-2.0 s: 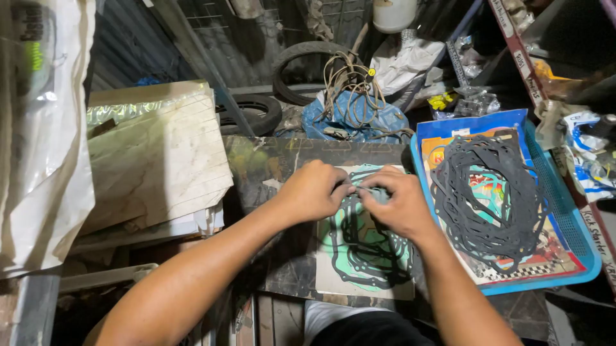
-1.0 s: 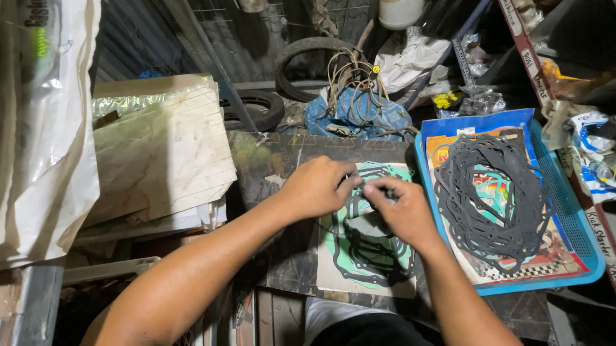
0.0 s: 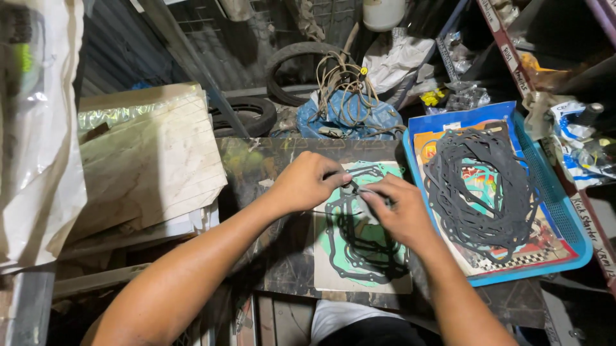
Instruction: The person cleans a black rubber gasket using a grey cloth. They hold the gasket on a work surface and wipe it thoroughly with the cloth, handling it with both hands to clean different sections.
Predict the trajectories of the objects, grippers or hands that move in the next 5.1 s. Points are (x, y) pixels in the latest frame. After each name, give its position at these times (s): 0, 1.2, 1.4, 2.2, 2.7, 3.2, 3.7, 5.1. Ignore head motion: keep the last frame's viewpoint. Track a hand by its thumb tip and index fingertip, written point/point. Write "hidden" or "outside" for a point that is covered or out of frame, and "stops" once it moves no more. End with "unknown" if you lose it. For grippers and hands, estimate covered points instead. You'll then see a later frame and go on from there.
grey cloth: (370, 206) (367, 210) (388, 212) (386, 202) (389, 193) (365, 199) (386, 198) (377, 196)
left hand: (342, 178)/(341, 186) (340, 206)/(342, 205) (337, 192)/(336, 190) (334, 184)/(332, 183) (332, 182)/(330, 185) (335, 197)/(336, 193) (331, 188)/(327, 186) (351, 186)/(346, 196)
right hand: (364, 196)/(361, 192) (363, 211)/(360, 204) (384, 206)/(380, 198) (382, 193)/(381, 186) (394, 188)/(392, 173) (358, 196)/(354, 191) (397, 186)/(390, 181) (365, 190)/(359, 185)

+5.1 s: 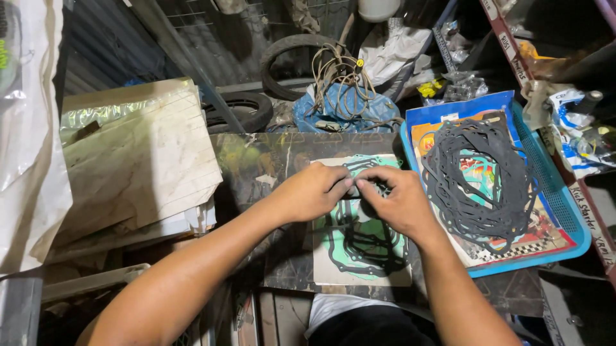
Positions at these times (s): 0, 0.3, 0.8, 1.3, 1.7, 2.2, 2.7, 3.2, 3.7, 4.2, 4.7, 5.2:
grey cloth: (373, 192) (406, 187) (370, 197) (373, 189) (367, 190) (366, 203) (357, 210) (362, 208) (379, 199) (379, 211) (367, 216) (364, 205)
black rubber gasket: (350, 211) (343, 212) (350, 213) (344, 206) (344, 208) (344, 210) (344, 218) (341, 221) (339, 223) (349, 224) (350, 217) (343, 207)
left hand: (347, 182)/(343, 192) (341, 172)/(333, 186) (345, 182)/(339, 191) (339, 182)/(332, 193) (341, 182)/(335, 195) (341, 178)/(335, 192) (347, 189)/(339, 200) (351, 188)/(345, 207) (347, 181)/(346, 200) (360, 187)/(350, 205) (360, 187)/(354, 204) (346, 174)/(337, 189)
right hand: (362, 187)/(356, 182) (411, 167)/(408, 159) (360, 190)/(355, 181) (376, 182)/(373, 175) (366, 196)/(370, 200) (376, 190)/(373, 206) (360, 201)/(355, 198) (366, 201)/(358, 198) (390, 195)/(386, 193) (390, 193)/(386, 188) (372, 203)/(369, 194) (366, 192)/(363, 189)

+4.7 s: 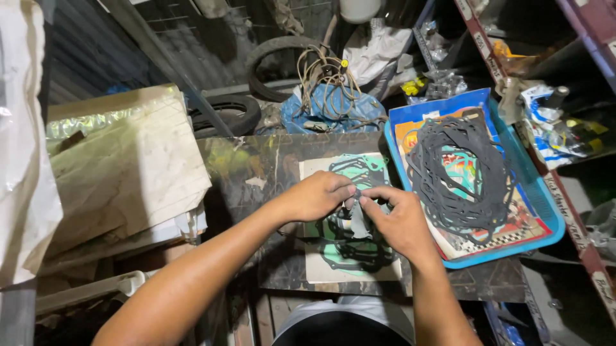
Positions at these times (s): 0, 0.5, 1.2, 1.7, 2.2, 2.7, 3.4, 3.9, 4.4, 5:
grey cloth: (359, 217) (355, 207) (367, 204) (380, 208) (367, 204) (383, 196) (405, 187) (355, 205) (392, 224) (369, 215)
black rubber gasket: (343, 219) (335, 210) (337, 204) (339, 206) (341, 207) (346, 188) (346, 188) (340, 199) (345, 219) (342, 212)
left hand: (350, 189)/(346, 206) (336, 177)/(329, 192) (336, 169)/(331, 188) (338, 178)/(335, 198) (348, 178)/(345, 192) (331, 158)/(328, 175) (328, 155)/(330, 170) (339, 171)/(334, 186) (339, 179)/(334, 189) (342, 188)/(340, 190)
right hand: (363, 204)/(360, 196) (357, 194)/(354, 191) (366, 190)/(362, 191) (381, 194)/(377, 194) (367, 190)/(361, 187) (383, 181)/(378, 182) (416, 167)/(412, 161) (365, 190)/(362, 188) (393, 208)/(391, 206) (370, 199)/(364, 195)

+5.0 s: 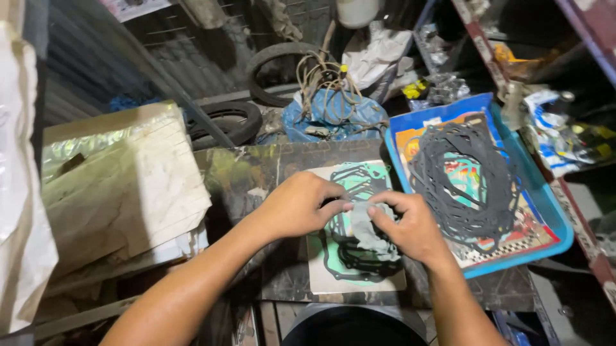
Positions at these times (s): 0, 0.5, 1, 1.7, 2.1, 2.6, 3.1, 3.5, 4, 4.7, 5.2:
grey cloth: (372, 231) (392, 221) (363, 221) (386, 203) (364, 196) (361, 224) (405, 196) (349, 205) (388, 196) (345, 195) (367, 214)
black rubber gasket: (345, 229) (341, 214) (336, 222) (336, 214) (339, 213) (335, 220) (338, 214) (338, 218) (335, 218) (331, 218) (340, 216)
left hand: (343, 205)/(342, 207) (330, 187)/(332, 190) (339, 189)/(337, 196) (324, 162)/(329, 185) (334, 167)/(336, 192) (340, 190)/(331, 193) (335, 180)/(324, 185) (341, 186)/(333, 193) (336, 179)/(330, 190) (332, 171)/(331, 179) (325, 160)/(328, 166)
right hand: (372, 214)/(366, 210) (397, 179)/(389, 175) (366, 196)/(359, 193) (411, 177)/(407, 172) (382, 180)/(380, 173) (348, 199)/(343, 195) (479, 148)/(457, 168) (355, 180)/(346, 182) (423, 181)/(420, 160) (345, 187)/(344, 177) (376, 192)/(372, 186)

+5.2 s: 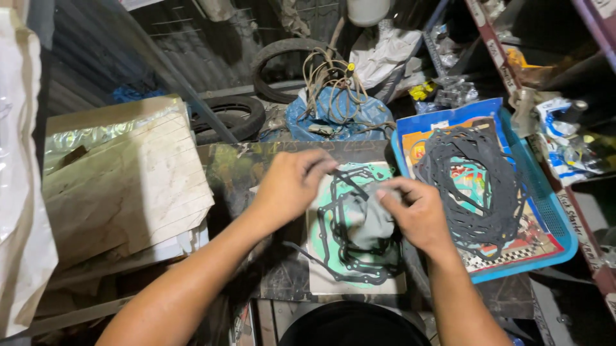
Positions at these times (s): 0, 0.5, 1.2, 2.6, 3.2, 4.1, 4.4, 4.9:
grey cloth: (372, 219) (415, 256) (505, 246) (381, 249) (372, 248) (375, 258) (411, 245) (410, 251)
black rubber gasket: (345, 221) (372, 212) (480, 177) hidden hidden hidden hidden hidden
black rubber gasket: (357, 244) (357, 244) (357, 244) (367, 227) (353, 222) (351, 229) (352, 239) (358, 258)
left hand: (333, 163)/(335, 170) (344, 163)/(338, 167) (434, 165)/(445, 160) (363, 221)/(361, 214) (362, 224)/(354, 214) (371, 231)/(366, 231) (382, 234)/(377, 231) (409, 261)/(404, 249)
right hand: (382, 197)/(378, 191) (398, 237)/(390, 229) (517, 223)/(514, 209) (376, 229)/(378, 220) (374, 229)/(381, 212) (377, 238)/(372, 229) (431, 234)/(433, 222) (406, 250)/(407, 236)

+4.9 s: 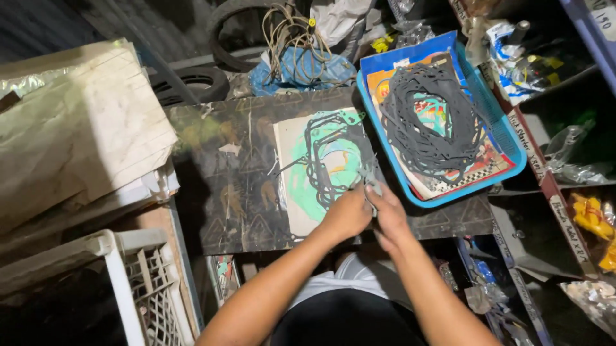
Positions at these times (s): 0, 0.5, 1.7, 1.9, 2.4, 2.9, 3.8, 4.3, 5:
grey cloth: (372, 188) (383, 177) (343, 149) (341, 150) (339, 153) (354, 140) (341, 164) (368, 130) (353, 150)
black rubber gasket: (322, 197) (335, 186) (331, 160) (325, 154) (325, 154) (324, 164) (329, 161) (328, 162) (326, 155)
left hand: (369, 194)/(366, 187) (358, 157)/(354, 156) (319, 161)/(316, 164) (319, 148)/(316, 159) (315, 147)/(316, 156) (320, 148)/(317, 158) (321, 143)/(317, 156) (323, 144)/(318, 161) (322, 142)/(317, 151)
right hand: (367, 186)/(369, 176) (391, 167)/(390, 162) (340, 132)/(340, 133) (344, 134)/(339, 135) (340, 138)/(331, 140) (373, 127)/(364, 125) (348, 148)/(338, 146) (377, 118)/(371, 113) (357, 131)/(350, 134)

